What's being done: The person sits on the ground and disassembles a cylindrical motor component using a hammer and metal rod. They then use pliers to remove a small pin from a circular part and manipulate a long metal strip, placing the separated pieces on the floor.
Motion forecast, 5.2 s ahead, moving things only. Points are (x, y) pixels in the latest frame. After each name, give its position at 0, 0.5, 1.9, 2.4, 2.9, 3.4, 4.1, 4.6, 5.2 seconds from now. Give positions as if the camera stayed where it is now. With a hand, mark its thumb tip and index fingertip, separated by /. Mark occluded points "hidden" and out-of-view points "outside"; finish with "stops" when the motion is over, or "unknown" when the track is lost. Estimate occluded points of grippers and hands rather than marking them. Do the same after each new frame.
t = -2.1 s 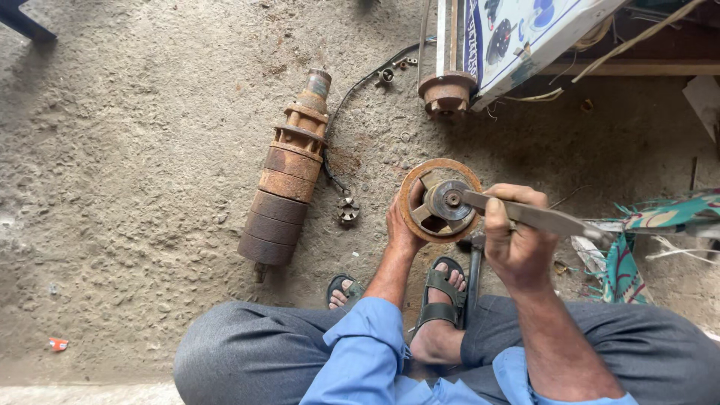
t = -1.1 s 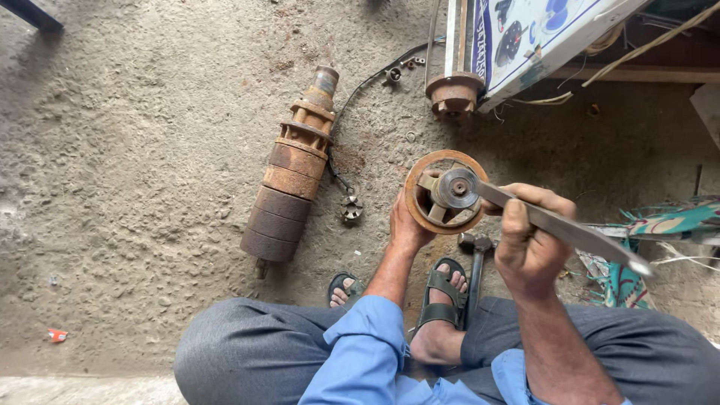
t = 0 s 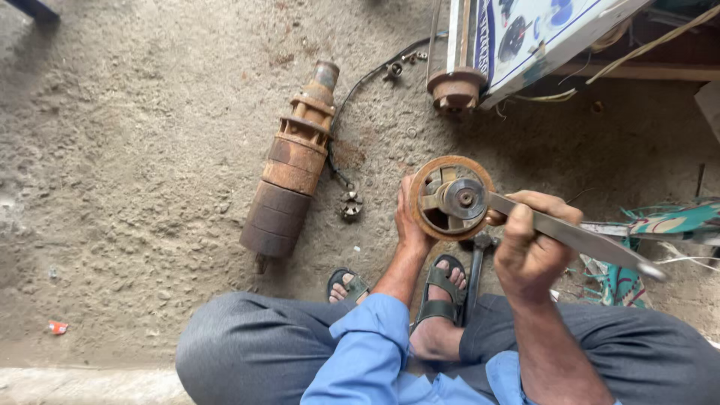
motor rotor with rusty ring housing: (453, 198) (451, 191) (428, 208) (362, 225) (341, 232) (362, 183) (396, 178) (412, 172) (442, 153)
long flat metal file: (565, 233) (560, 222) (497, 172) (464, 222) (422, 254) stops
left hand: (447, 213)/(429, 183) (458, 214)/(437, 173) (429, 221)/(420, 186) (355, 210)/(327, 196) (300, 241)/(300, 243) (345, 174)/(323, 170) (412, 183)/(387, 170) (424, 176)/(402, 160) (449, 164)/(436, 139)
right hand: (521, 208)/(525, 200) (514, 206)/(521, 197) (481, 205)/(467, 209) (458, 246)/(470, 246) (544, 122)/(566, 109) (540, 31)/(558, 10) (526, 82)/(532, 61) (544, 98)/(548, 74) (590, 148)/(589, 119)

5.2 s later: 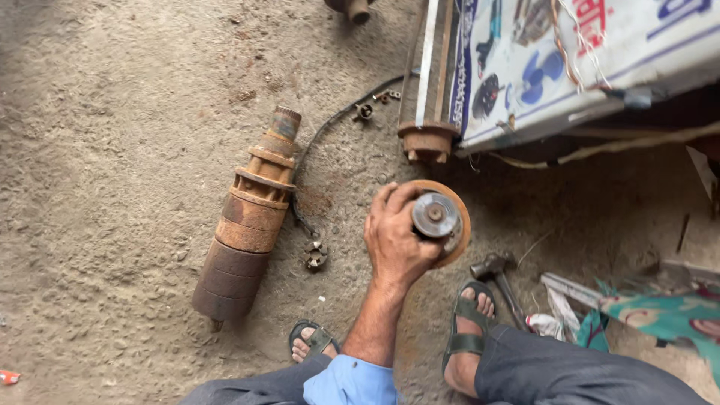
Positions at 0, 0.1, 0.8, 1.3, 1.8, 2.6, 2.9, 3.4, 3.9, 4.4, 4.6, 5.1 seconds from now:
motor rotor with rusty ring housing: (438, 219) (436, 223) (434, 271) (428, 269) (431, 315) (434, 321) (437, 306) stops
pliers with black and yellow handles: hidden hidden (456, 258) (463, 256) (449, 319) (532, 402) (502, 376) (501, 366) (502, 366) (502, 359) (502, 360) (485, 373)
left hand: (445, 232)/(433, 203) (440, 237)/(425, 209) (433, 268)/(421, 236) (426, 260)/(425, 240) (412, 294)/(421, 279) (448, 336)/(425, 295) (464, 329)/(432, 296) (469, 325)/(426, 298) (468, 326)/(427, 294) (471, 329)/(430, 299) stops
right hand: (582, 194)/(582, 163) (600, 209)/(596, 174) (461, 290)/(482, 243) (477, 295)/(450, 249) (466, 336)/(472, 333) outside/(648, 360) outside/(593, 347) outside/(596, 341) outside/(595, 343) (570, 394)/(590, 342) (564, 394)/(587, 341) (514, 404)/(549, 368)

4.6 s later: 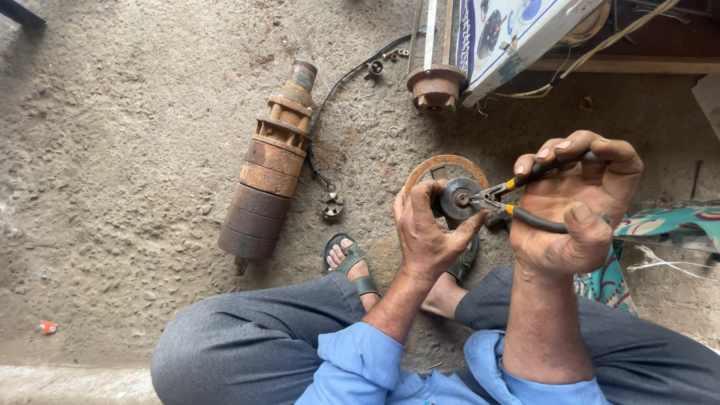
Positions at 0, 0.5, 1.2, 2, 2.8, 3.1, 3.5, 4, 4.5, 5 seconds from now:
motor rotor with rusty ring housing: (453, 192) (452, 191) (452, 191) (446, 189) (442, 186) (438, 184) (438, 185) (439, 187) (442, 184) (434, 182)
pliers with black and yellow handles: (511, 197) (493, 203) (497, 201) (496, 202) (493, 200) (486, 197) (487, 194) (489, 201) (493, 202) (484, 204)
left hand: (486, 216)/(443, 188) (486, 215)/(440, 190) (478, 212)/(444, 194) (471, 208)/(444, 198) (463, 205)/(436, 190) (460, 206)/(434, 191) (460, 206)/(434, 193) (459, 209)/(440, 194) (458, 204)/(443, 189) (448, 202)/(434, 186)
right hand: (574, 208)/(596, 157) (522, 225)/(556, 182) (527, 218)/(558, 178) (559, 219)/(563, 174) (561, 225)/(614, 140) (523, 229)/(590, 144) (522, 205)/(559, 156) (522, 209)/(555, 185) (517, 216)/(552, 187) (516, 234)/(558, 185)

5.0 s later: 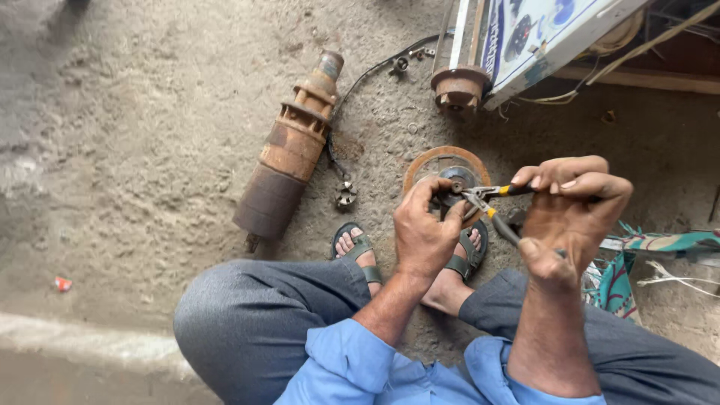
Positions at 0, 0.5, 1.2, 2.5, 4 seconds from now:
right hand: (530, 233)/(579, 189) (535, 223)/(575, 194) (567, 235)/(603, 198) (550, 234)/(586, 197) (534, 241)/(571, 206)

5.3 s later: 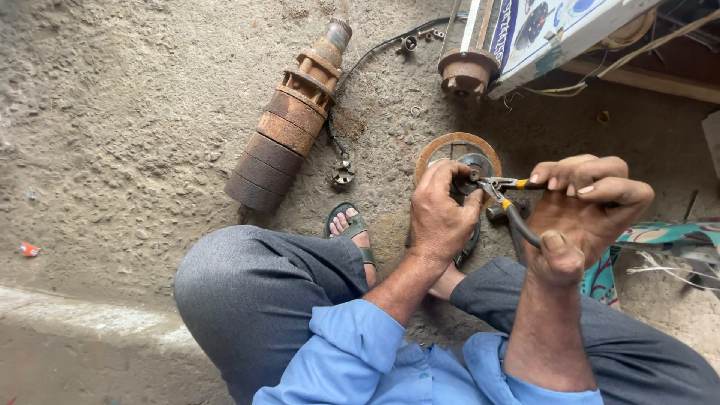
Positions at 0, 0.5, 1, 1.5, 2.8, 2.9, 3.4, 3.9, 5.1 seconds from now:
pliers with black and yellow handles: (514, 194) (516, 189) (520, 187) (524, 192) (529, 196) (530, 196) (526, 188) (530, 186) (521, 183)
right hand: (549, 230)/(592, 196) (560, 204)/(600, 179) (555, 204)/(588, 185) (554, 216)/(582, 186) (569, 233)/(608, 200) (570, 235)/(613, 201) (568, 224)/(626, 174) (585, 206)/(629, 158) (566, 205)/(592, 170)

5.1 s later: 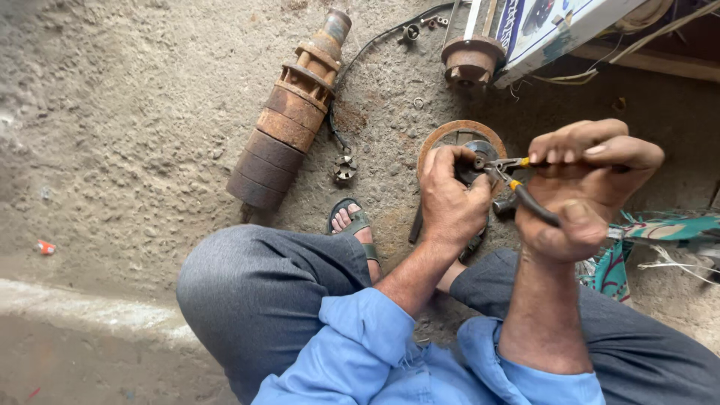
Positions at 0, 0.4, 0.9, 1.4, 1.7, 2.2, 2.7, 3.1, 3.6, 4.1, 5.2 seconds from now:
motor rotor with rusty ring housing: (470, 154) (469, 157) (469, 159) (467, 158) (465, 158) (461, 158) (456, 156) (461, 157) (460, 155) (461, 166) (485, 180)
pliers with black and yellow handles: (520, 174) (523, 186) (537, 177) (531, 178) (519, 178) (516, 178) (505, 179) (515, 179) (509, 183) (526, 182) (550, 142)
left hand: (480, 175)/(468, 160) (484, 179)/(469, 163) (487, 184)/(470, 167) (484, 183)/(467, 166) (482, 182)/(466, 165) (472, 180)/(458, 163) (465, 178)/(448, 161) (476, 181)/(457, 164) (467, 179)/(454, 163) (469, 181)/(454, 165) (483, 194)/(480, 172)
right hand: (566, 197)/(596, 160) (571, 222)/(617, 185) (623, 202)/(636, 157) (610, 206)/(624, 164) (579, 214)/(602, 168) (577, 206)/(599, 165) (571, 216)/(599, 162) (578, 223)/(612, 158) (556, 229)/(580, 175) (625, 200)/(612, 157) (653, 85)/(618, 79)

